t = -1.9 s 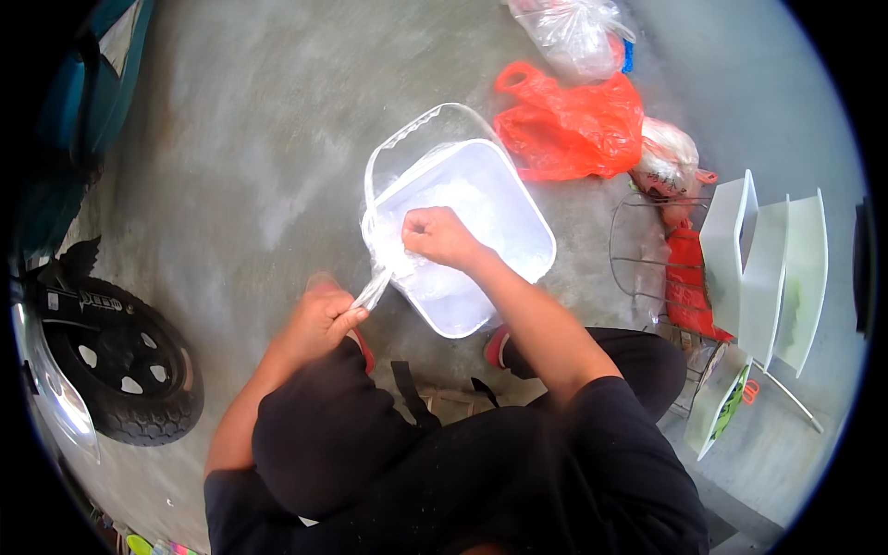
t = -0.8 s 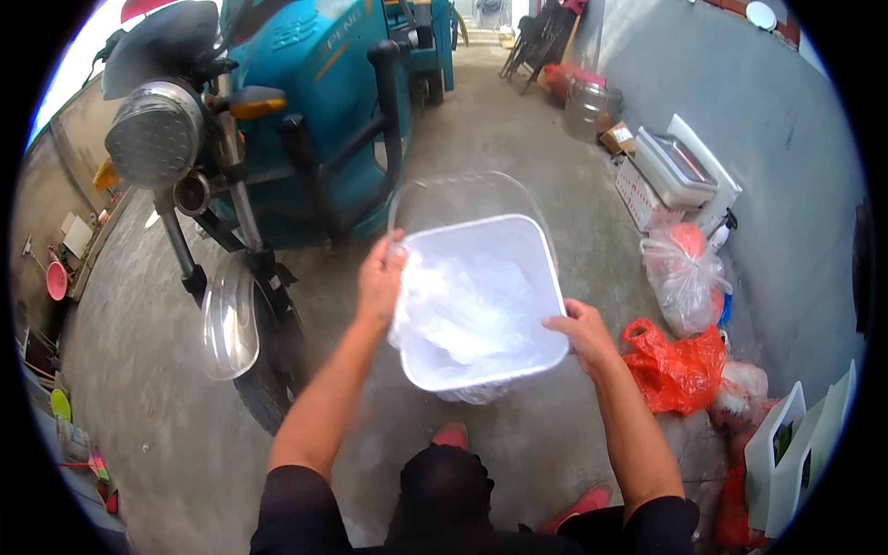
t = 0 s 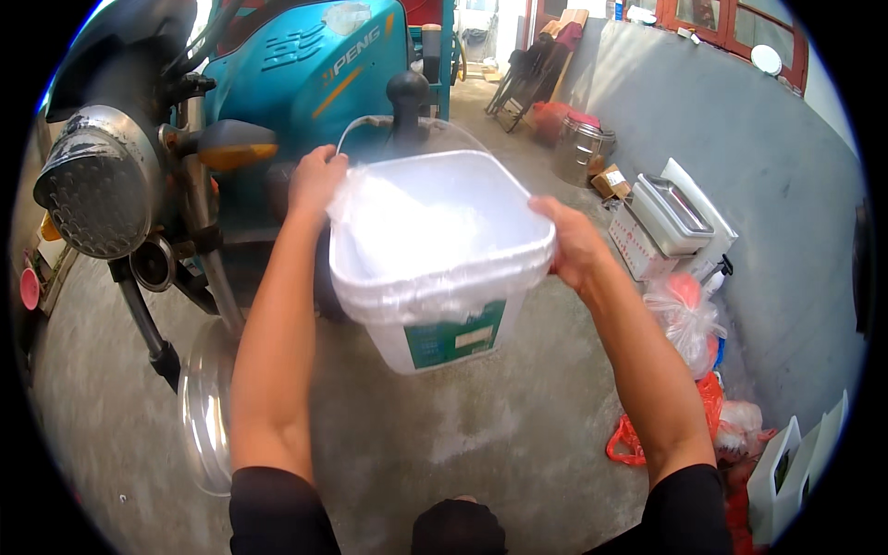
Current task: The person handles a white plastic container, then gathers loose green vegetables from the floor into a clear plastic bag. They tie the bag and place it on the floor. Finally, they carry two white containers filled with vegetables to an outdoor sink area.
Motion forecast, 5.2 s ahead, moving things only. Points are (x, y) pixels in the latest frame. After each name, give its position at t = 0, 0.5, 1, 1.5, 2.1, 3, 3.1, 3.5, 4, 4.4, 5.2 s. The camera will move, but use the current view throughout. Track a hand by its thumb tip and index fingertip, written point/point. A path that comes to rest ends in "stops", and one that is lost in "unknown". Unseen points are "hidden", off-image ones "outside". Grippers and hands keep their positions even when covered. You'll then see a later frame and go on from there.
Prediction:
white plastic bucket with green label and clear liner: (441, 261) (431, 300) (407, 321) (409, 321) (409, 325) (419, 289) (414, 286) (377, 285) (391, 322) (391, 333) (405, 326)
left hand: (347, 157)/(343, 158) (410, 337)/(374, 314) (386, 367)/(358, 355) (394, 367)/(370, 354) (378, 317)/(363, 320) (302, 197)/(298, 210) (289, 180)/(290, 194) (252, 167)/(261, 168) (282, 238)/(276, 221) (300, 256)/(290, 238) (323, 292)/(313, 275)
right hand: (532, 198)/(517, 208) (511, 231)/(500, 247) (469, 303)/(471, 296) (486, 339)/(494, 318) (611, 403)/(610, 411) (499, 205)/(499, 214) (503, 180)/(502, 201) (467, 153)/(467, 181) (397, 378)/(395, 341) (440, 360)/(481, 311) (476, 379)/(502, 335)

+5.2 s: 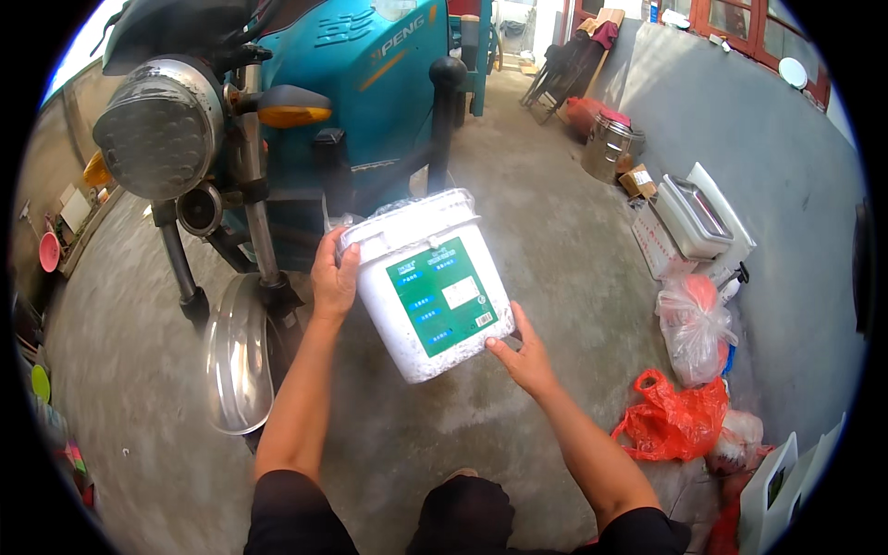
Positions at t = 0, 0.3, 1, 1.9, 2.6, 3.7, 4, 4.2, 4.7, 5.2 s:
white plastic bucket with green label and clear liner: (427, 284) (438, 273) (423, 297) (427, 273) (407, 274) (385, 282) (372, 297) (368, 303) (373, 326) (401, 310)
left hand: (354, 246)/(345, 232) (370, 255)/(356, 237) (348, 233)/(320, 232) (326, 206)/(338, 206) (307, 163)/(311, 174) (309, 170)/(316, 174) (307, 182)/(302, 173) (305, 188)/(301, 176) (315, 392)/(327, 376) (338, 377)/(336, 367)
right hand: (489, 341)/(516, 304) (527, 340)/(533, 327) (552, 398)/(552, 397) (521, 286)/(517, 291) (498, 288)/(490, 296) (473, 303)/(461, 307) (452, 286)/(434, 297) (436, 271)/(420, 277) (426, 257)/(413, 264) (435, 220)/(424, 223)

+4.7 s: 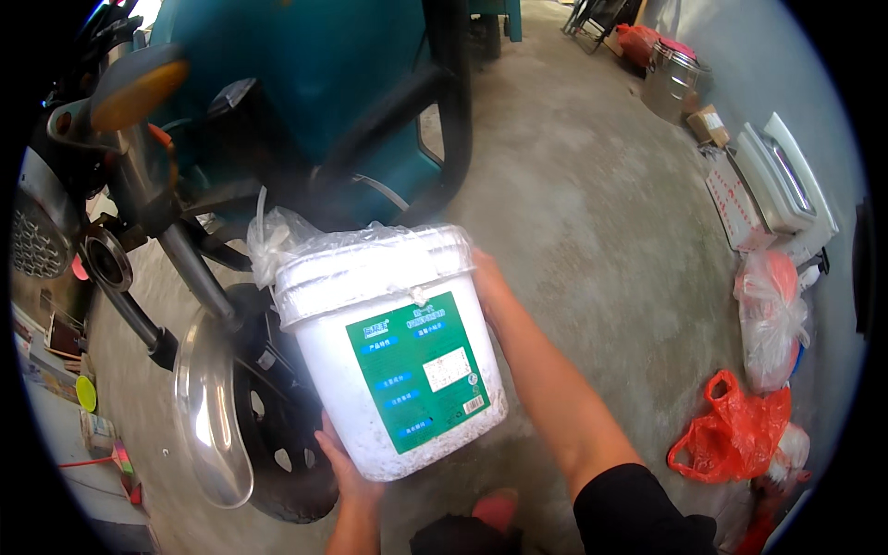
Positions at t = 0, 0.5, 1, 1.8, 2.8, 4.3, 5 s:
white plastic bucket with green label and clear liner: (388, 347) (426, 336) (448, 251) (576, 97) (534, 288) (443, 262) (409, 308)
left hand: (319, 434)/(337, 407) (334, 437)/(341, 406) (362, 427)/(413, 389) (248, 451)/(258, 326) (332, 205)/(325, 205) (510, 403)/(513, 369) unknown
right hand: (461, 241)/(444, 250) (470, 189)/(455, 193) (565, 87)/(546, 90) (568, 58)/(550, 60) (556, 107)/(548, 103) (725, 452)/(722, 452) unknown

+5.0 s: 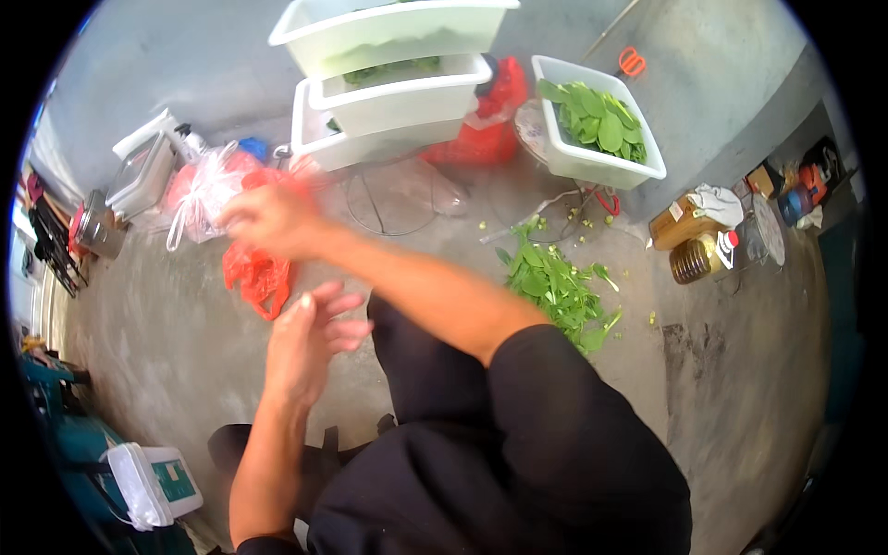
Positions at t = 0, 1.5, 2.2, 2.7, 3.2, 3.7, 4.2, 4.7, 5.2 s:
empty red plastic bag: (259, 271) (232, 260) (255, 234) (237, 239) (250, 212) (190, 189) (193, 156) (248, 125) (247, 120)
left hand: (290, 294)/(328, 290) (265, 280)/(261, 276) (247, 261)/(221, 235) (236, 248)/(228, 243) (272, 232)/(272, 229) (220, 217)/(223, 224) (216, 188)/(211, 184) (216, 167)/(215, 170) (208, 152)/(214, 149)
right hand: (228, 242)/(221, 240) (252, 265)/(248, 266) (275, 243)/(273, 237) (265, 228)/(271, 212) (263, 221)/(266, 211) (221, 201)/(227, 201) (226, 167)/(237, 148) (278, 142)/(275, 132) (248, 144)/(249, 137)

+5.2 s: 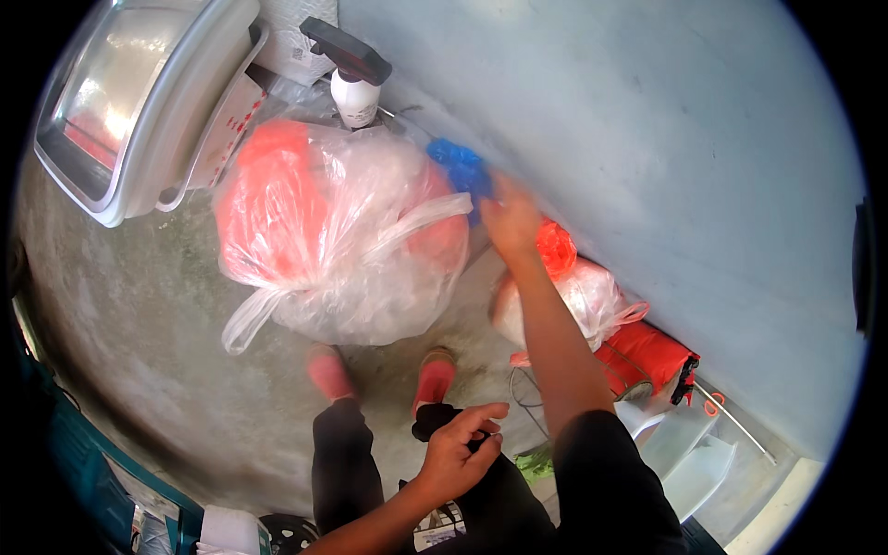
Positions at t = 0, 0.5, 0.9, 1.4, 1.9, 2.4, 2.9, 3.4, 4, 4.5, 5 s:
blue plastic bag: (461, 171) (529, 239) (453, 339) (488, 372) (547, 344) (497, 346) (483, 380) (449, 399) (463, 372) (463, 379) (486, 369)
left hand: (498, 439)/(503, 410) (469, 372)/(441, 338) (372, 296)/(375, 281) (370, 337)/(368, 340) (510, 384)/(492, 370) (337, 388)/(346, 395) (408, 425)/(370, 356) (309, 406)/(316, 381) (231, 415)/(258, 421) (203, 414)/(223, 358) (408, 475)/(321, 381)
right hand: (486, 195)/(494, 172) (545, 298)/(550, 288) (549, 383)/(558, 373) (657, 318)/(652, 319) (623, 367)/(603, 363) (646, 351)/(640, 346) (624, 358)/(623, 346) (588, 382)/(586, 375) (619, 409)/(630, 401) (640, 381)/(647, 368) (624, 372)/(632, 354)

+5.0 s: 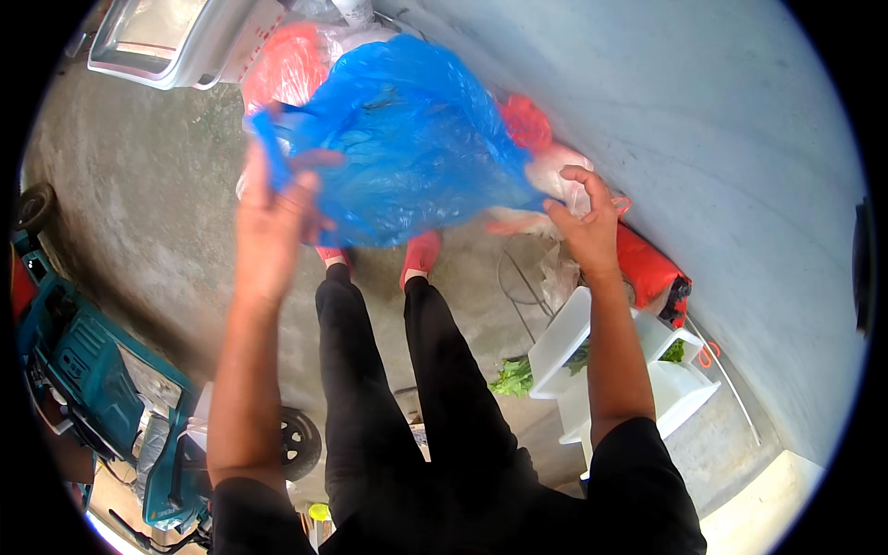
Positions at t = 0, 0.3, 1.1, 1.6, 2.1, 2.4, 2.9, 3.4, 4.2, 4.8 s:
blue plastic bag: (402, 143) (417, 198) (467, 264) (439, 224) (426, 231) (434, 195) (440, 169) (459, 194) (449, 160) (470, 70)
left hand: (313, 171)/(279, 116) (503, 318)/(528, 273) (378, 382)/(375, 335) (362, 316)/(355, 272) (337, 207)/(314, 171) (328, 150)/(305, 116) (346, 115)/(331, 81) (371, 259)/(350, 213) (467, 186)/(468, 183) (396, 267)/(389, 244)
right hand: (558, 198)/(562, 178) (425, 241)/(423, 221) (476, 215)/(482, 201) (504, 248)/(507, 235) (507, 273)/(482, 233) (515, 259)/(488, 225) (519, 232)/(507, 205) (535, 215)/(546, 163) (519, 204)/(525, 179) (492, 76)/(501, 58)

